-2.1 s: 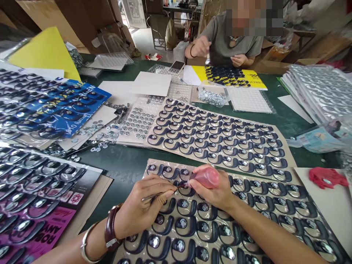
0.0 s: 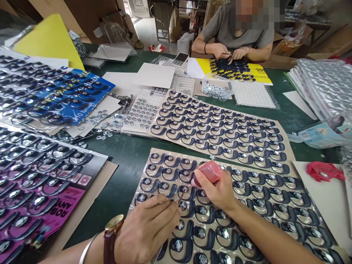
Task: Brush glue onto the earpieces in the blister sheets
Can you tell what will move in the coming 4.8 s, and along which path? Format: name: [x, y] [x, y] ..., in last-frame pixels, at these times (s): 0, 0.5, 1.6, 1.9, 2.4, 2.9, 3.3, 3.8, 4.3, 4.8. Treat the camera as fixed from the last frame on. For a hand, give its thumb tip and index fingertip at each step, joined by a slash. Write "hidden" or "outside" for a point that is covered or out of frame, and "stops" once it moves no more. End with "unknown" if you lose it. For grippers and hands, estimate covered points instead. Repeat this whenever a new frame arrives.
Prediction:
red glue squeeze bottle: [208, 173] [209, 174] [211, 195] [206, 198] [206, 195] [209, 190] [208, 191] [208, 192] [210, 191] [207, 198]
thin metal tweezers: [179, 201] [180, 200] [175, 228] [175, 228] [176, 228] [177, 225] [176, 224] [176, 225] [176, 223] [150, 242]
left hand: [170, 232]/[184, 217] [170, 224]/[182, 215] [163, 263]/[177, 245] outside/[181, 242] outside/[181, 244] outside/[179, 242] outside/[179, 242] outside/[180, 241] [164, 255]/[179, 239] [162, 230]/[176, 228]
right hand: [197, 174]/[198, 176] [198, 175]/[198, 179] [197, 199]/[198, 193] [192, 203]/[193, 198] [192, 199]/[195, 196] [196, 194]/[197, 191] [196, 194]/[198, 191] [194, 194]/[196, 191] [198, 193]/[198, 195] [191, 204]/[193, 199]

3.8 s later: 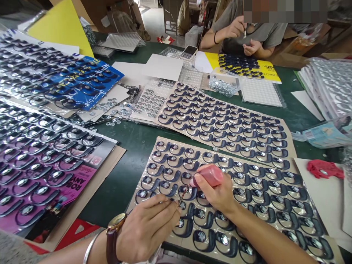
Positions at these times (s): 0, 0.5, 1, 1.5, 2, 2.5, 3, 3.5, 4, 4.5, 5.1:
red glue squeeze bottle: [210, 176] [212, 176] [208, 181] [218, 181] [207, 199] [208, 195] [208, 193] [209, 194] [207, 198] [211, 198] [207, 219]
thin metal tweezers: [180, 201] [180, 200] [157, 212] [175, 212] [176, 224] [175, 227] [175, 224] [173, 226] [150, 245] [148, 250] [173, 257]
left hand: [171, 230]/[182, 215] [168, 224]/[181, 213] [167, 204]/[180, 202] [165, 231]/[180, 222] [167, 256]/[178, 240] [165, 263]/[178, 241] [166, 260]/[177, 240] [161, 251]/[178, 239] [160, 233]/[175, 229] [161, 238]/[173, 236] outside
right hand: [197, 177]/[198, 176] [200, 177]/[201, 179] [194, 185]/[195, 181] [204, 189]/[206, 180] [191, 205]/[194, 196] [194, 198]/[195, 195] [195, 197]/[197, 192] [196, 196]/[197, 199] [193, 201]/[194, 199] [210, 223]/[201, 202] [191, 225]/[193, 216]

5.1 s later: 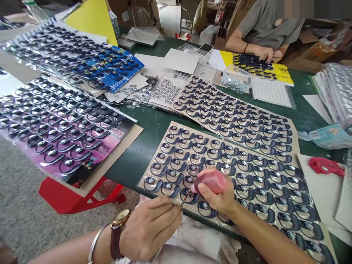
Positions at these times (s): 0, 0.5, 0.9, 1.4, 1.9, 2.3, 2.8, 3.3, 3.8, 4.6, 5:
red glue squeeze bottle: [212, 182] [211, 184] [212, 181] [215, 180] [213, 179] [212, 181] [216, 182] outside [252, 195] [238, 201] [239, 197]
thin metal tweezers: [182, 205] [183, 203] [183, 203] [184, 203] [184, 202] [180, 202] [157, 203] [162, 221] [204, 220] [209, 220] [210, 219]
left hand: [175, 230]/[185, 217] [175, 230]/[185, 218] [176, 229]/[186, 217] [175, 226]/[185, 217] [171, 225]/[186, 215] [169, 214]/[185, 211] [171, 200]/[182, 200] [171, 213]/[186, 211] [193, 247]/[205, 233] [205, 249]/[211, 234] [204, 246]/[212, 233]
right hand: [198, 185]/[200, 180] [198, 186]/[199, 184] [199, 182]/[200, 183] [202, 181]/[202, 182] [201, 180]/[201, 185] [201, 182]/[201, 186] [204, 185]/[204, 181] outside/[332, 140] [236, 198]/[237, 190] [223, 201]/[224, 197] [226, 197]/[225, 194]

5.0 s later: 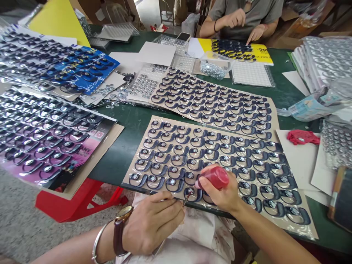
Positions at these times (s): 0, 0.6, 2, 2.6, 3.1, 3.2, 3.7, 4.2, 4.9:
red glue squeeze bottle: [215, 177] [216, 178] [246, 159] [213, 161] [211, 164] [211, 163] [216, 161] [215, 161] [213, 165]
thin metal tweezers: [185, 202] [185, 201] [182, 196] [185, 181] [185, 180] [185, 180] [187, 179] [186, 180] [165, 185]
left hand: [176, 225]/[188, 214] [175, 224]/[187, 213] [170, 211]/[186, 206] [177, 199]/[188, 192] [178, 198]/[188, 192] [178, 197]/[188, 192] [177, 195]/[188, 191] [175, 195]/[187, 191] [174, 181]/[187, 179]
right hand: [202, 179]/[202, 178] [203, 179]/[204, 182] [253, 155]/[232, 157] [199, 165]/[200, 162] [197, 168]/[200, 163] [198, 165]/[201, 162] [202, 162]/[203, 162] [201, 161]/[203, 165] [199, 166]/[202, 165]

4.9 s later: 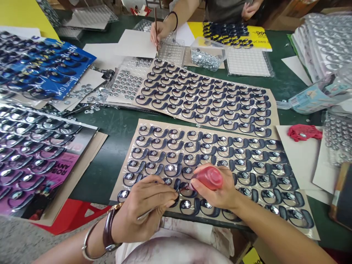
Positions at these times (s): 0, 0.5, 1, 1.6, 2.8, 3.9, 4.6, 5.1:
red glue squeeze bottle: [210, 178] [237, 156] [299, 147] [208, 155] [211, 155] [211, 157] [217, 138] [210, 142]
thin metal tweezers: [154, 210] [155, 217] [177, 197] [183, 179] [184, 178] [181, 177] [162, 193] [186, 161]
left hand: [166, 202]/[180, 200] [165, 206]/[182, 205] [164, 215]/[180, 207] [175, 202]/[186, 192] [175, 202]/[186, 192] [168, 191]/[186, 186] [170, 184]/[185, 180] [180, 179]/[189, 174]
right hand: [194, 180]/[197, 179] [236, 161]/[220, 156] [304, 146]/[276, 138] [194, 160]/[195, 158] [197, 157]/[199, 156] [198, 158]/[201, 162] [206, 145]/[205, 145] [198, 145]/[198, 144]

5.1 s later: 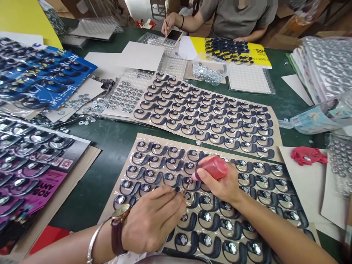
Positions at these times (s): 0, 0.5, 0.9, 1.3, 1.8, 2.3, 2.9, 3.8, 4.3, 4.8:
red glue squeeze bottle: [212, 169] [211, 169] [213, 167] [216, 166] [217, 166] [216, 167] [213, 170] [212, 153] [210, 152] [213, 151]
thin metal tweezers: [185, 191] [186, 190] [187, 189] [187, 189] [187, 189] [186, 190] [158, 204] [187, 171] stops
left hand: [178, 217]/[189, 205] [179, 221]/[189, 208] [179, 218]/[189, 207] [178, 220]/[189, 206] [179, 219]/[189, 206] [175, 214]/[189, 204] [175, 193]/[187, 192] [182, 195]/[190, 186] [182, 202]/[192, 189] [182, 200]/[191, 189]
right hand: [199, 172]/[199, 169] [197, 171]/[199, 169] [199, 168]/[201, 168] [202, 167]/[203, 168] [204, 167]/[204, 168] [203, 167]/[203, 172] [201, 171]/[201, 174] [200, 155]/[200, 152] [199, 153]/[200, 154] [202, 150]/[202, 151]

